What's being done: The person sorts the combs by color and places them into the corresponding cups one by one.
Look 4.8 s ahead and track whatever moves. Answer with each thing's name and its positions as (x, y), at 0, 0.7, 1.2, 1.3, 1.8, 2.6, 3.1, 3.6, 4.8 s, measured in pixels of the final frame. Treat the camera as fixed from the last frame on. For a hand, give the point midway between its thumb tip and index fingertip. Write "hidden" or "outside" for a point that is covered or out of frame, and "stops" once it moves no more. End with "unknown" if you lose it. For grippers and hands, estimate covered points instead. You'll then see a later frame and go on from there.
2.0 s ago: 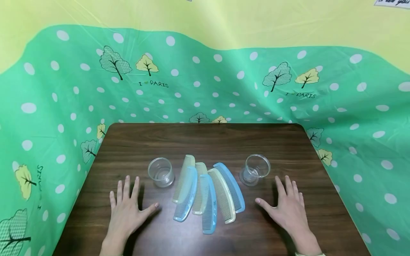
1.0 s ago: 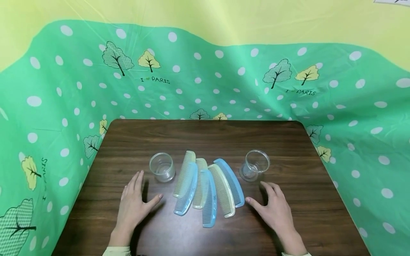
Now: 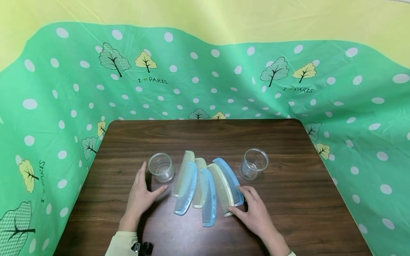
blue plastic comb: (208, 197) (208, 197) (208, 197) (208, 197) (208, 197) (207, 197) (205, 191) (205, 187) (212, 180)
right hand: (239, 199) (226, 204) (218, 204) (217, 205) (213, 203) (211, 203) (214, 201) (218, 199) (228, 187)

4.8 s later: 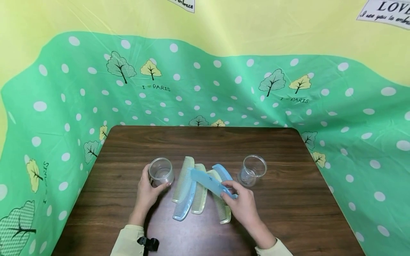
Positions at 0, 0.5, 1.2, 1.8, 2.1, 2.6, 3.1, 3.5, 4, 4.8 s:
blue plastic comb: (212, 183) (213, 177) (204, 168) (195, 158) (188, 158) (180, 160) (174, 163) (172, 164) (169, 165) (166, 166)
right hand: (228, 191) (229, 180) (220, 166) (212, 155) (206, 154) (197, 153) (187, 153) (183, 154) (179, 153) (175, 154)

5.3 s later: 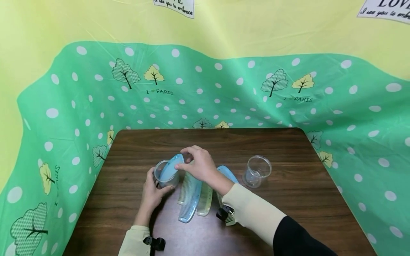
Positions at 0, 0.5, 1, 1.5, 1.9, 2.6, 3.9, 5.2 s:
blue plastic comb: (191, 197) (191, 197) (191, 197) (191, 197) (191, 196) (191, 196) (195, 194) (191, 181)
right hand: (183, 160) (192, 164) (195, 169) (194, 172) (196, 174) (197, 174) (202, 169) (205, 162)

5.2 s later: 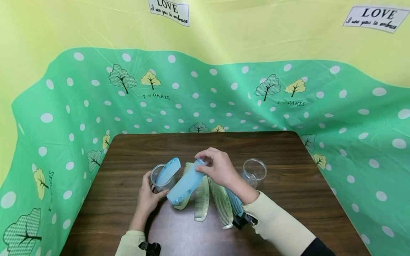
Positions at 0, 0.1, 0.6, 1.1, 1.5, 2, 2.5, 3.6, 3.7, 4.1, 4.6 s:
blue plastic comb: (187, 183) (186, 182) (182, 176) (178, 170) (176, 168) (173, 169) (171, 169) (168, 171) stops
right hand: (201, 164) (201, 164) (200, 160) (198, 156) (193, 155) (188, 156) (183, 155) (175, 158) (175, 158) (176, 160) (184, 163)

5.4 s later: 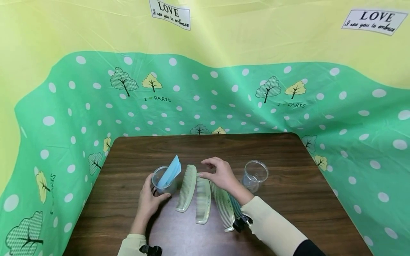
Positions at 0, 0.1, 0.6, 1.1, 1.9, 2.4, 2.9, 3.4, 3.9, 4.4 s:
right hand: (206, 170) (208, 171) (213, 175) (217, 177) (218, 182) (218, 181) (217, 183) (218, 181) (220, 181) (225, 177)

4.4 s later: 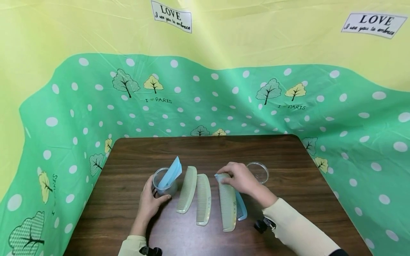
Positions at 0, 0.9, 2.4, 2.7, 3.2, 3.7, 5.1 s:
pale yellow plastic comb: (228, 201) (227, 194) (271, 164) (280, 164) (278, 166) (270, 168) (262, 172)
right hand: (225, 178) (239, 174) (301, 152) (309, 152) (305, 153) (294, 155) (280, 160)

